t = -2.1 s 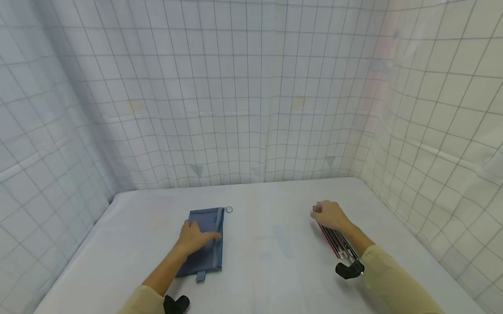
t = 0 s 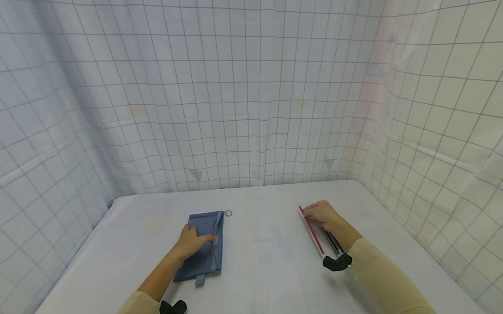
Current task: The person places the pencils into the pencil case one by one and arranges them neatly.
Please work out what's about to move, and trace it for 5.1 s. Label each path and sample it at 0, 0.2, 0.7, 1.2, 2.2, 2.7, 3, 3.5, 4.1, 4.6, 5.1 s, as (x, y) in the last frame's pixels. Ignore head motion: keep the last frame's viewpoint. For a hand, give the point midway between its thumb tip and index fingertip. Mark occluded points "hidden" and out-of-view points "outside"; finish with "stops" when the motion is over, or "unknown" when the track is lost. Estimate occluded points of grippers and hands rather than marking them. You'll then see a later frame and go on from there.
red pencil: (311, 230) (308, 230) (295, 230) (277, 233) (244, 236) (230, 239) (225, 239) (219, 243) (214, 241) (208, 240) (202, 238)
right hand: (295, 213) (292, 213) (282, 213) (263, 216) (231, 219) (218, 221) (216, 222) (212, 222) (209, 221) (215, 218) (224, 215)

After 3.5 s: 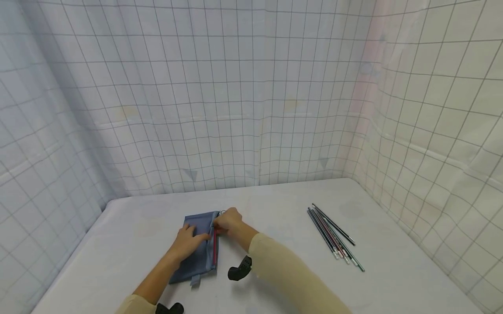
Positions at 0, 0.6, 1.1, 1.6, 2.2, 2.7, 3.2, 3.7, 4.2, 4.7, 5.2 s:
red pencil: (215, 244) (211, 242) (204, 241) (197, 239) stops
right hand: (207, 223) (205, 221) (211, 218) (220, 215) (236, 210) (253, 207) (267, 206) (284, 205) (300, 208) (303, 215) (302, 218)

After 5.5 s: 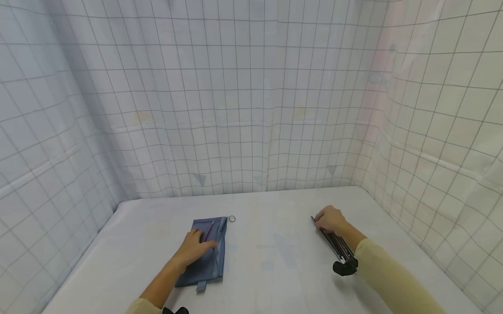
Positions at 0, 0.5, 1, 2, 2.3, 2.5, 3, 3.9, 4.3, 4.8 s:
dark pencil with white eraser: (325, 237) (324, 232) (320, 228) (289, 233) (279, 234) (270, 237) (251, 242) (228, 247) (220, 247) (217, 246)
right hand: (308, 223) (308, 215) (303, 210) (277, 211) (268, 213) (258, 215) (240, 221) (219, 226) (215, 226) (212, 227)

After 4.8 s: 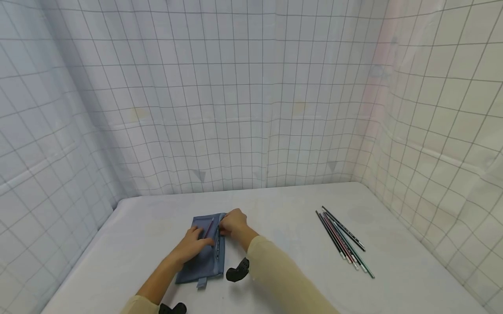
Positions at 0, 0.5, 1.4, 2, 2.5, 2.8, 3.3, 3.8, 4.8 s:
dark pencil with white eraser: (218, 243) (207, 244) stops
right hand: (213, 224) (210, 221) (217, 220) (227, 217) (239, 216) (246, 214) (258, 213) (272, 209) (304, 208)

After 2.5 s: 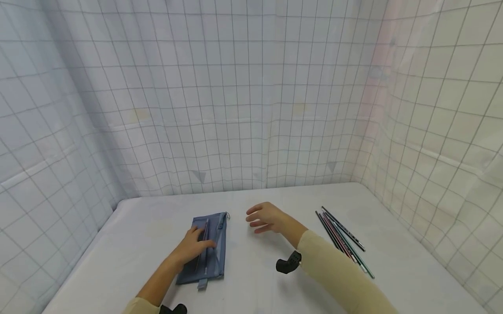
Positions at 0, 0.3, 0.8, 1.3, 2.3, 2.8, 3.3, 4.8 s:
right hand: (239, 216) (246, 215) (258, 213) (272, 209) (304, 209) (313, 213) stops

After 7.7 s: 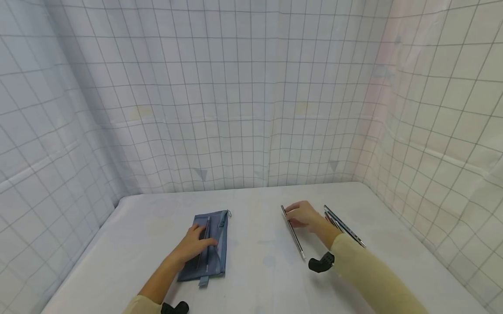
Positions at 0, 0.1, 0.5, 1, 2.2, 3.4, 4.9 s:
dark striped pencil with white eraser: (293, 233) (290, 234) (282, 233) (275, 233) (257, 236) (234, 240) (216, 243)
right hand: (278, 215) (275, 215) (266, 214) (260, 214) (242, 216) (220, 221) (213, 219)

